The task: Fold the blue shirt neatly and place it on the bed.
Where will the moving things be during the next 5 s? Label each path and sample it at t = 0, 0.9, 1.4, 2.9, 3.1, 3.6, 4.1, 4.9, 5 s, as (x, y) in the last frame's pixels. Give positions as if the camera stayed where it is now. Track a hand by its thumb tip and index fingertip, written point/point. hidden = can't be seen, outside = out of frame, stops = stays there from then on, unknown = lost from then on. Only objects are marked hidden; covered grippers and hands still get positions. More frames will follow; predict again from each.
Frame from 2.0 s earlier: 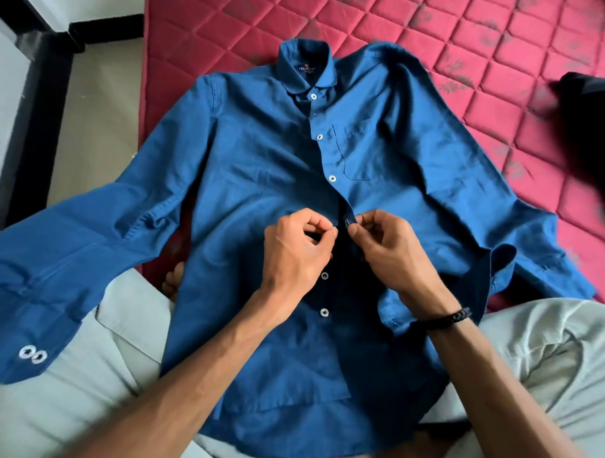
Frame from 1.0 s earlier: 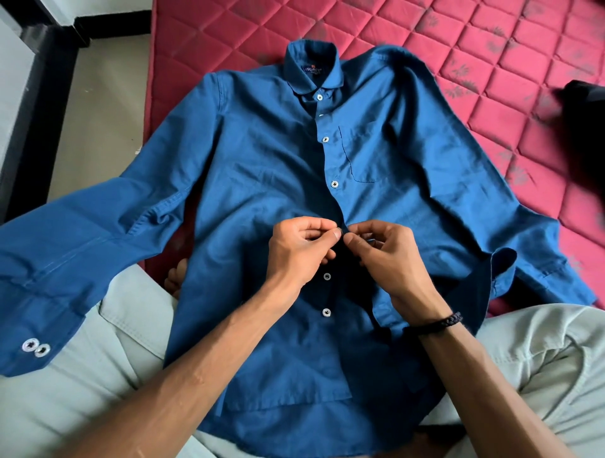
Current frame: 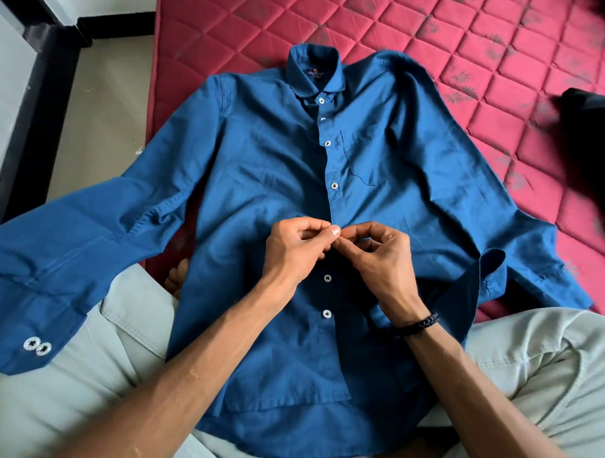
blue button-up shirt: (323, 208) (343, 211) (328, 223) (323, 239) (325, 238) (325, 238) (324, 236) (326, 230) (327, 225)
left hand: (336, 229)/(332, 231) (334, 224)/(332, 213) (333, 262)/(334, 256) (337, 279)/(334, 273) (337, 279)/(336, 274) (335, 275)/(333, 269) (341, 269)/(341, 274) (329, 255)/(331, 255) (325, 246)/(327, 248)
right hand: (334, 237)/(342, 239) (344, 230)/(344, 237) (336, 291)/(356, 270) (346, 278)/(348, 280) (346, 277)/(346, 279) (347, 278)/(343, 278) (338, 276)/(343, 281) (344, 266)/(343, 272) (346, 261)/(347, 268)

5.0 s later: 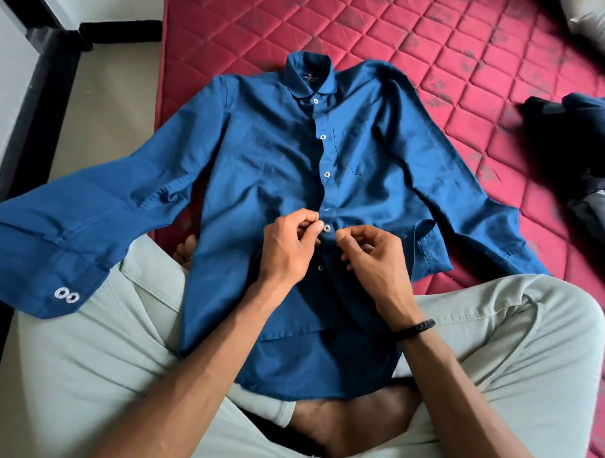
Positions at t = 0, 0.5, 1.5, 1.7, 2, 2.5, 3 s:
blue button-up shirt: (321, 203) (318, 215) stops
left hand: (320, 222)/(322, 225) (320, 264)/(321, 260) (328, 265)/(329, 263) (329, 265)/(330, 261) (327, 262)/(327, 258) (334, 254)/(332, 259) (322, 259)/(324, 257)
right hand: (338, 233)/(339, 240) (337, 272)/(345, 267) (331, 267)/(339, 273) (331, 267)/(335, 270) (331, 263)/(333, 265) (329, 262)/(334, 267) (325, 262)/(332, 268)

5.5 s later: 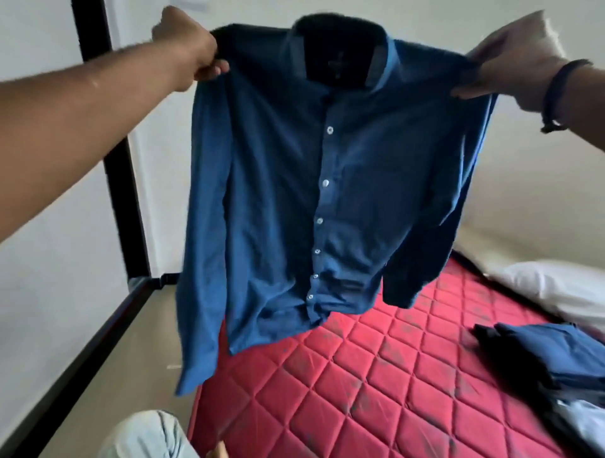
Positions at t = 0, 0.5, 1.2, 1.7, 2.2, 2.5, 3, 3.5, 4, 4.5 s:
blue button-up shirt: hidden hidden (356, 201) (331, 255) (327, 173) (330, 235) (334, 323) (342, 371) (342, 364) (363, 370)

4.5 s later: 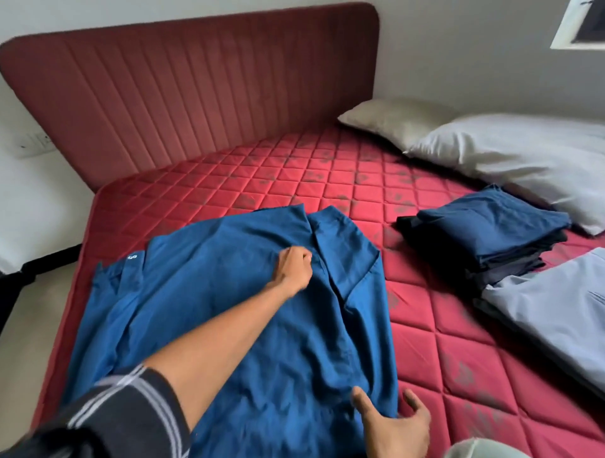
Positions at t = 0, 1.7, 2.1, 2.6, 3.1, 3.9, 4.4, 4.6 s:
blue button-up shirt: (265, 335) (218, 346) (210, 352) (203, 350) (198, 356) (205, 356) (157, 368) (176, 365)
left hand: (302, 261)/(303, 272) (211, 232)/(206, 235) (217, 244)/(207, 239) (209, 241)/(206, 235) (234, 254)/(226, 241) (233, 237)/(239, 239) outside outside
right hand: (347, 398)/(396, 393) (180, 454)/(210, 412) outside/(193, 429) (209, 433)/(200, 449) outside/(183, 439) outside/(191, 432) outside outside

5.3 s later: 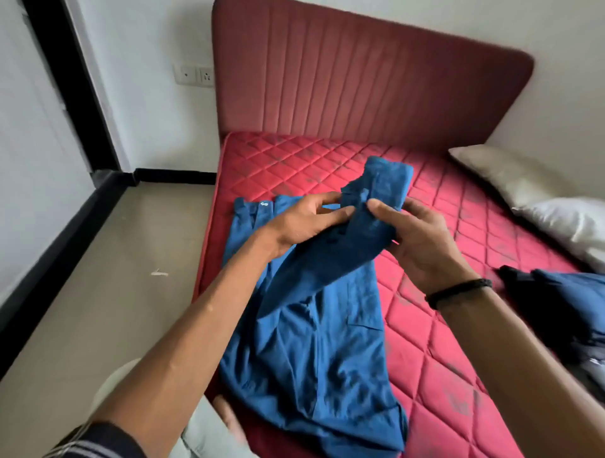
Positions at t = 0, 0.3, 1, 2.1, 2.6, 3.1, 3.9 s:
blue button-up shirt: (312, 316) (333, 322) (329, 317) hidden hidden hidden (302, 302)
left hand: (352, 215)/(361, 207) (414, 249)/(388, 215) (305, 399)/(318, 348) unknown
right hand: (378, 207)/(374, 202) (456, 228)/(463, 221) (594, 242)/outside unknown

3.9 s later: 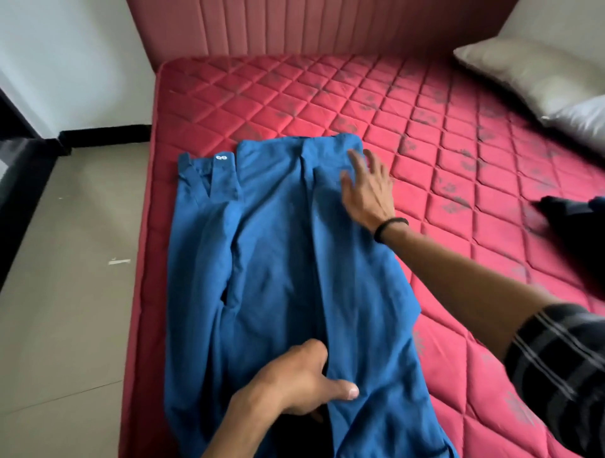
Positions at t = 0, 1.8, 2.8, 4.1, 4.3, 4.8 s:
blue button-up shirt: (288, 297) (296, 286) (346, 274) (431, 399) (406, 373) (408, 368)
left hand: (362, 390)/(325, 377) (259, 160)/(249, 158) (309, 146)/(299, 141) outside outside (409, 418)/(361, 338)

